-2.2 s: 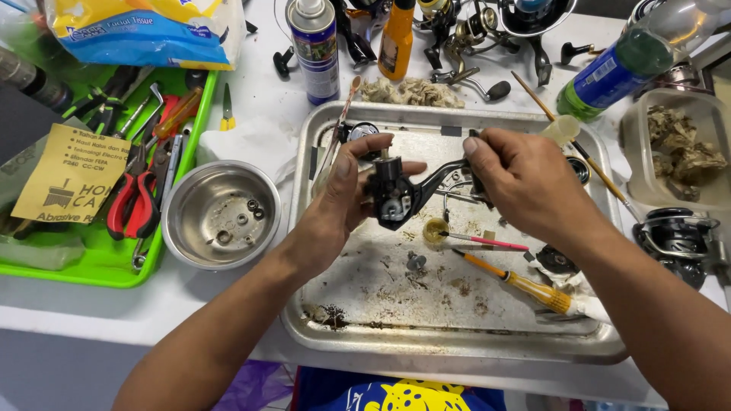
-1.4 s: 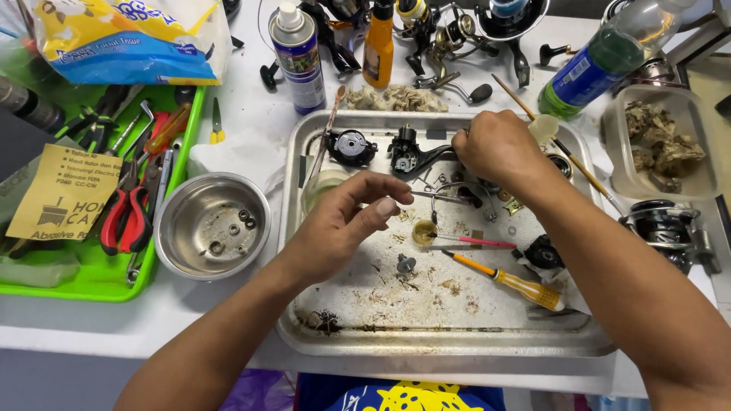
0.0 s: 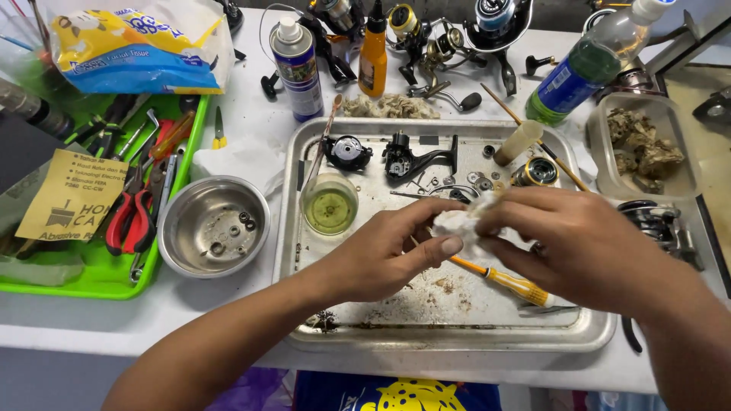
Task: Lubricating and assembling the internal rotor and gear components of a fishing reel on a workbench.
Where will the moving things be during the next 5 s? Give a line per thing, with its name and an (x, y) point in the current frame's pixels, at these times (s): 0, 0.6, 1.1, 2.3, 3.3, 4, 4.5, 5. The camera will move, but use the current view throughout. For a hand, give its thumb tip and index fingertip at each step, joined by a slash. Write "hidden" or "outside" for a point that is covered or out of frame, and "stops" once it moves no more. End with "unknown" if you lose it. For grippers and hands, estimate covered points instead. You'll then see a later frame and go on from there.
crumpled white tissue: (468, 226) (363, 212) (313, 254) (323, 262) (355, 278) (355, 278) hidden hidden
small silver drive gear with shaft: (399, 264) (399, 264) (399, 264) (399, 264) (399, 264) (399, 266) (409, 231) (430, 233)
left hand: (454, 244)/(467, 210) (372, 222)/(375, 229) (302, 271)/(310, 256) (312, 275)/(308, 280) (344, 282)/(327, 269) (346, 272)/(344, 266) (386, 262)/(378, 237) (425, 244)/(424, 226)
right hand: (481, 249)/(482, 235) (439, 245)/(433, 211) (523, 204)/(518, 194) (493, 213)/(491, 187) (480, 214)/(478, 192) (401, 278)/(409, 261) (416, 240)/(418, 223) (432, 244)/(441, 228)

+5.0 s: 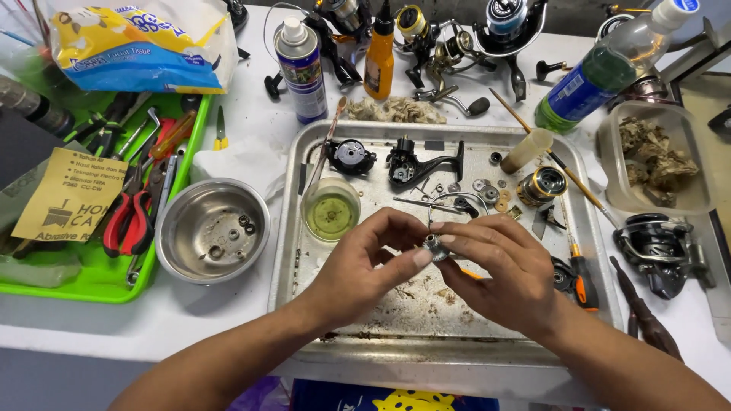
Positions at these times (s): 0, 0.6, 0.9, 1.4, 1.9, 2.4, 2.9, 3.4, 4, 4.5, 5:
small silver drive gear with shaft: (435, 247) (425, 244) (367, 277) (380, 280) (427, 272) (428, 248) (422, 248) (423, 251) (427, 256) (420, 253) (401, 231)
left hand: (429, 257)/(428, 237) (416, 243)/(419, 233) (366, 199)/(396, 222) (366, 213)/(411, 214) (422, 293)/(432, 254) (409, 261)/(404, 222) (404, 252)/(416, 243) (412, 261)/(417, 255) (407, 264)/(425, 248) (405, 259)/(427, 241) (401, 244)/(410, 223)
right hand: (436, 256)/(446, 241) (429, 249)/(424, 248) (404, 286)/(418, 264) (379, 295)/(380, 266) (433, 283)/(427, 265) (433, 270)/(422, 237) (430, 268)/(420, 228) (430, 269)/(418, 235) (433, 276)/(421, 236) (423, 271)/(419, 230) (463, 233)/(465, 214)

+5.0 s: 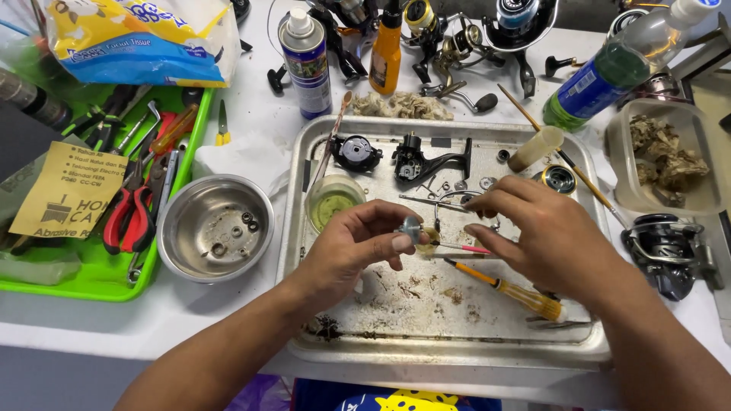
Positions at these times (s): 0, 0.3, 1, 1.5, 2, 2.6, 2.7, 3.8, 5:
small silver drive gear with shaft: (410, 231) (406, 223) (412, 230) (404, 218) (405, 217) (386, 199) (390, 206) (419, 232) (432, 259)
pink-handled small brush: (472, 249) (472, 246) (467, 213) (472, 237) (468, 238) (507, 219) (481, 221) (538, 226) (503, 269)
left hand: (410, 244)/(418, 222) (406, 240)/(410, 211) (414, 249)/(412, 221) (398, 223)/(402, 212) (401, 229)/(407, 210) (386, 211)/(383, 192) (395, 220)/(389, 198) (419, 251)/(419, 222) (433, 280)/(436, 247)
right hand: (471, 232)/(472, 213) (462, 257)/(474, 246) (467, 232)/(469, 230) (473, 249)/(463, 228) (466, 252)/(459, 235) (498, 233)/(486, 218) (466, 234)/(459, 225) (555, 230)/(530, 225) (501, 292)/(484, 281)

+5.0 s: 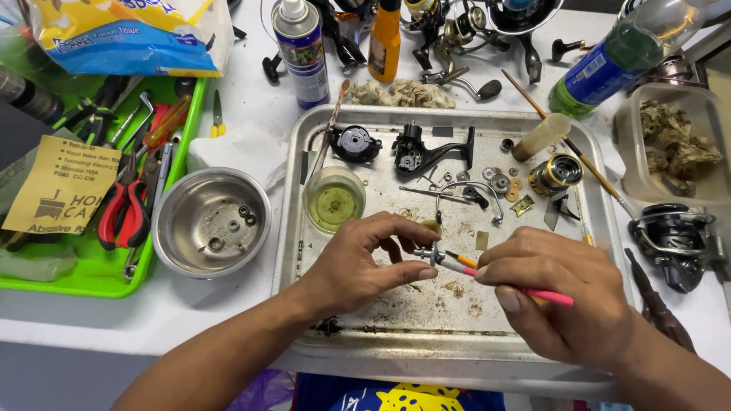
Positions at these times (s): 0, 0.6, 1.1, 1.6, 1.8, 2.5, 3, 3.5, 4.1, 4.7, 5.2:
small silver drive gear with shaft: (432, 253) (423, 251) (423, 269) (420, 257) (419, 235) (416, 227) (417, 229) (417, 231) (442, 299) (443, 281) (444, 269)
pink-handled small brush: (503, 282) (515, 290) (531, 267) (563, 261) (663, 208) (587, 190) (531, 216) (541, 215) (515, 218) (516, 217) (499, 218)
tiny thin metal washer: hidden (518, 231) (518, 231) (518, 231) (518, 231) (518, 231) (520, 232) (521, 234) (476, 251) (465, 232) (454, 243)
left hand: (433, 276)/(436, 241) (412, 260)/(435, 241) (408, 275)/(438, 257) (408, 259)/(433, 255) (411, 241)/(428, 230) (409, 236)/(426, 222) (410, 239)/(426, 222) (411, 240)/(426, 225) (434, 316)/(456, 289) (435, 299)/(453, 269) (442, 290)/(452, 254)
right hand: (502, 289)/(485, 277) (531, 306)/(502, 279) (546, 273)/(518, 259) (586, 264)/(559, 254) (646, 204)/(625, 197) (584, 221)/(610, 216) (525, 237)/(525, 230) (531, 239)/(533, 237) (480, 260)/(484, 251) (473, 237)/(476, 231) (463, 252)/(462, 241)

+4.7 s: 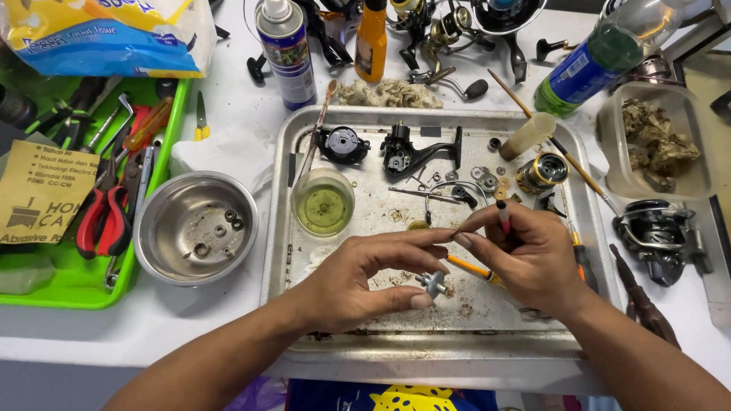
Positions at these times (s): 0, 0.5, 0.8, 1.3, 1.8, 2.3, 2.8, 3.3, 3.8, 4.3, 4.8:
small silver drive gear with shaft: (433, 283) (434, 271) (435, 271) (435, 273) (435, 274) (432, 261) (431, 260) (425, 254) stops
pink-handled small brush: (504, 217) (487, 219) (489, 225) (488, 224) (500, 223) (485, 231) (481, 227) (519, 198) (545, 197) (468, 253) (463, 260)
tiny thin metal washer: (455, 234) (443, 246) (445, 249) (448, 251) (459, 245) (446, 262) (444, 257) (486, 219) (502, 227) hidden hidden
left hand: (425, 302)/(443, 271) (432, 292)/(442, 256) (430, 287)/(440, 253) (432, 288)/(440, 253) (435, 290)/(444, 253) (430, 279)/(437, 247) (432, 282)/(439, 247) (424, 275)/(430, 242) stops
right hand: (462, 238)/(466, 232) (453, 253)/(451, 242) (453, 253)/(457, 245) (450, 257)/(453, 251) (460, 249)/(463, 244) (449, 266)/(450, 262) (446, 257)/(445, 253) (493, 221)/(492, 222) (514, 217)/(515, 217) (440, 269)/(441, 250) (437, 266)/(432, 247)

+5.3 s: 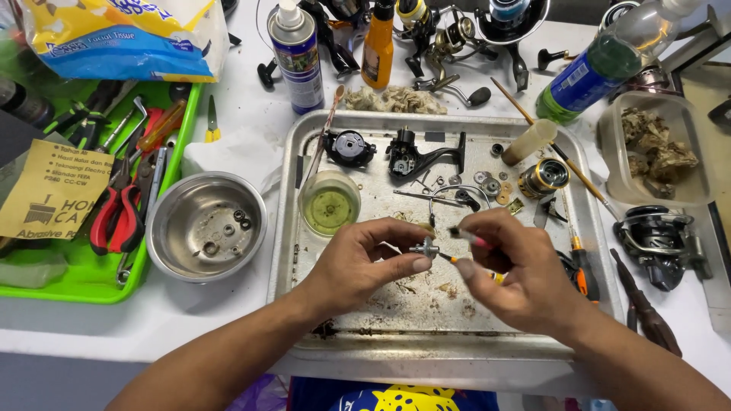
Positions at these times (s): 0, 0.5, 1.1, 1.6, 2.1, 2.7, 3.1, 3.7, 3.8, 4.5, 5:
small silver drive gear with shaft: (427, 249) (394, 212) (413, 241) (408, 232) (410, 233) (430, 255) (427, 255) (424, 250) (425, 251) (419, 241) (409, 229)
pink-handled small brush: (477, 241) (486, 188) (473, 226) (467, 228) (470, 227) (534, 242) (524, 244) (515, 275) (515, 274) (544, 259) (499, 184)
left hand: (430, 270)/(433, 238) (387, 225)/(395, 203) (411, 253)/(424, 228) (408, 243)/(414, 213) (411, 244)/(417, 214) (427, 275)/(435, 243) (426, 277)/(433, 243) (426, 269)/(421, 240) (427, 270)/(424, 240) (423, 259)/(417, 231) (411, 249)/(408, 219)
right hand: (460, 265)/(458, 238) (507, 207)/(498, 204) (462, 229)/(449, 221) (452, 226)/(442, 223) (462, 226)/(447, 223) (552, 242)/(529, 239) (542, 245)/(517, 243) (524, 286)/(507, 270) (526, 285)/(509, 269) (558, 268)/(547, 253) (518, 210)/(500, 194)

